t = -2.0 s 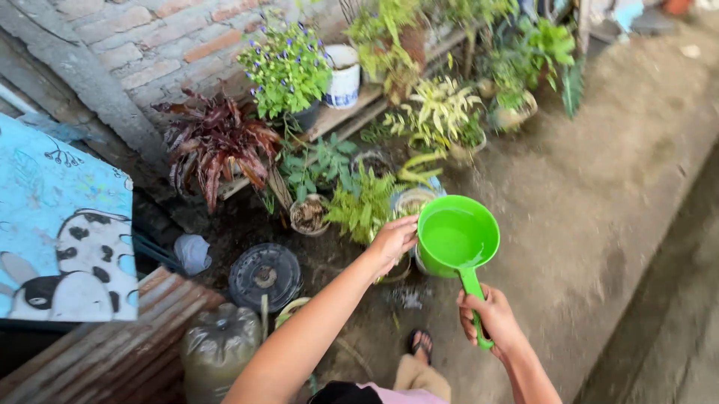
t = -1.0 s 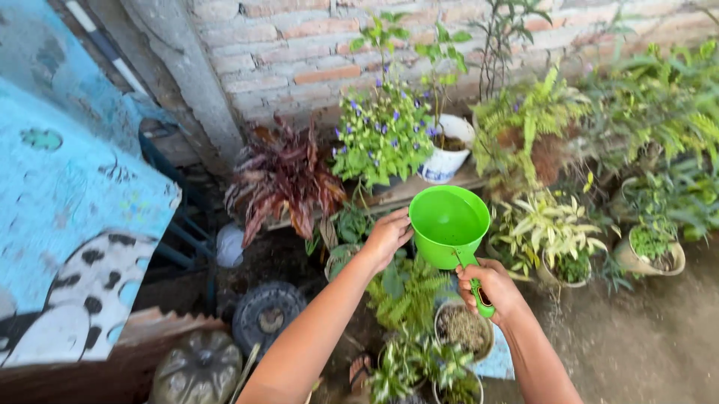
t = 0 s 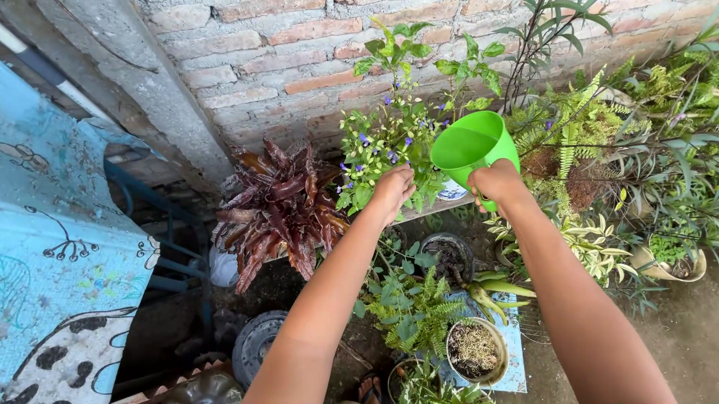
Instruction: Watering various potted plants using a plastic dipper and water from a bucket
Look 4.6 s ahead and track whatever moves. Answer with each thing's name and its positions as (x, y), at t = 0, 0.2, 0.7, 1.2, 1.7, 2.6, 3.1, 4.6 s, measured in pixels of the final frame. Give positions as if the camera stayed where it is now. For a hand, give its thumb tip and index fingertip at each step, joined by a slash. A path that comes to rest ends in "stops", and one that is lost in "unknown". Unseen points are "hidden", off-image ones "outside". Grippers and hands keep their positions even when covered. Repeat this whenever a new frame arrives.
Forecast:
green plastic dipper: (474, 150) (476, 144) (488, 126) (493, 115) (489, 108) (490, 78) (507, 106) outside
left hand: (413, 170)/(406, 165) (413, 168)/(406, 164) (406, 168)/(398, 163) (398, 168)/(391, 159) (397, 171)/(391, 161) (398, 173)/(392, 162) (385, 189)/(381, 175) outside
right hand: (472, 182)/(473, 189) (474, 180)/(474, 189) (479, 168)/(481, 172) (476, 161)/(476, 166) (471, 159)/(470, 165) (457, 157)/(481, 137) (459, 191)/(475, 177) outside

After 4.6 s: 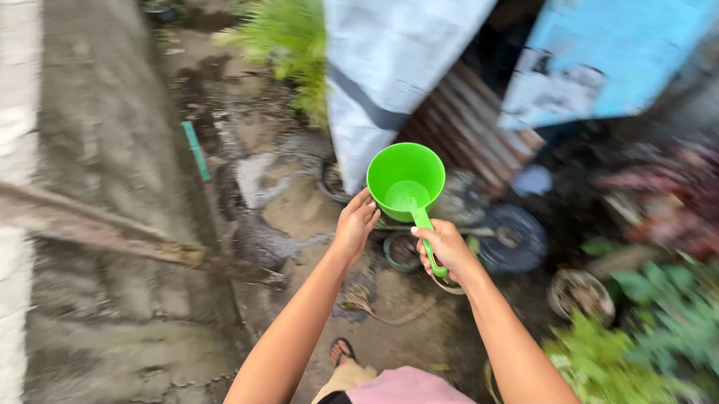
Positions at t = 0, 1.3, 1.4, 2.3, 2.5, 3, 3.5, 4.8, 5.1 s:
green plastic dipper: (407, 186) (198, 24) (188, 16) outside outside outside outside outside outside
left hand: (375, 205)/(370, 189) (180, 48)/(178, 47) (168, 37)/(169, 36) outside outside outside outside outside outside
right hand: (412, 230)/(415, 235) (222, 37)/(226, 52) (211, 27)/(216, 41) outside outside outside outside outside outside

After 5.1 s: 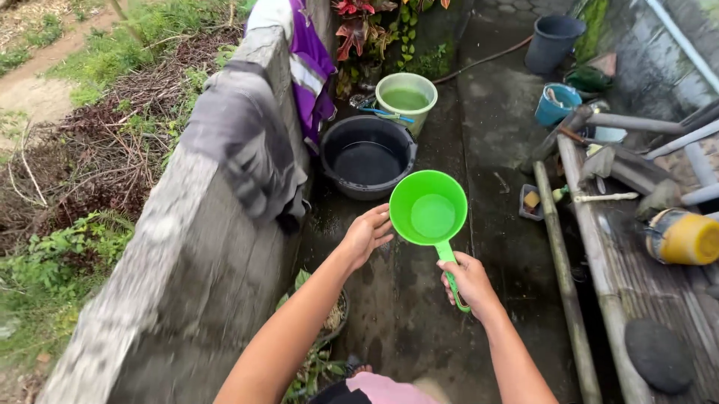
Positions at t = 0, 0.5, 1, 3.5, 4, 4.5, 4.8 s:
green plastic dipper: (429, 213) (412, 118) (381, 76) (398, 77) (492, 31) (543, 129) (515, 254)
left hand: (388, 215)/(390, 205) (383, 118)/(381, 118) (360, 80)/(358, 86) (379, 73)/(380, 73) (472, 23)/(479, 24) (546, 117)/(565, 121) (532, 244)/(561, 261)
right hand: (441, 264)/(439, 265) (424, 156)/(423, 157) (397, 100)/(401, 102) unknown

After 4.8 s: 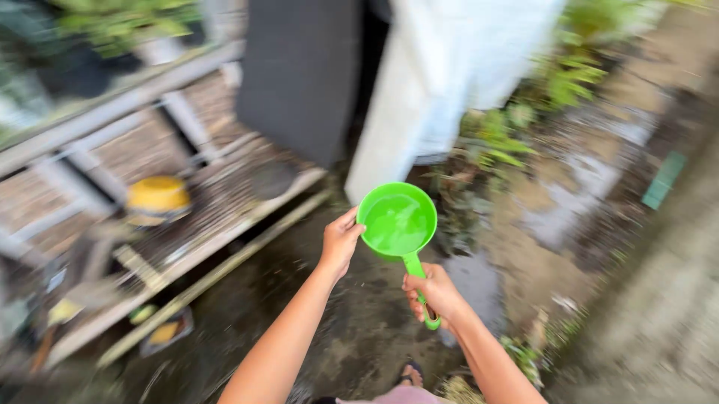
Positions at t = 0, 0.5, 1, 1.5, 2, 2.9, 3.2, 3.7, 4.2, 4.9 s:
green plastic dipper: (398, 227) (610, 199) (678, 125) outside outside outside outside outside outside outside
left hand: (366, 228)/(363, 202) (566, 186)/(575, 167) (644, 114)/(656, 100) (703, 51)/(707, 49) outside outside outside outside outside outside
right hand: (402, 286)/(405, 283) (592, 240)/(591, 241) (651, 161)/(653, 160) (715, 96)/(717, 95) outside outside outside outside outside outside

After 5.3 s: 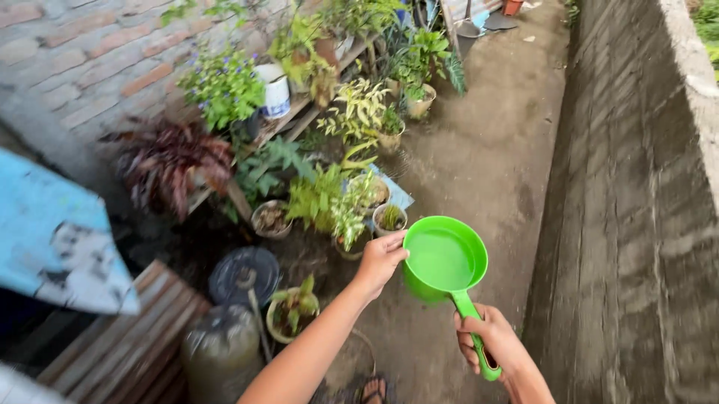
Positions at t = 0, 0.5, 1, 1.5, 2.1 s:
green plastic dipper: (445, 263) (475, 152) (485, 86) (459, 38) (421, 7)
left hand: (408, 257)/(408, 231) (444, 150)/(448, 135) (458, 93)/(453, 81) (440, 48)/(433, 38) (403, 14)/(394, 9)
right hand: (457, 330)/(458, 329) (486, 191)/(487, 192) (506, 110)/(506, 111) (481, 61)/(479, 61) (439, 18)/(440, 19)

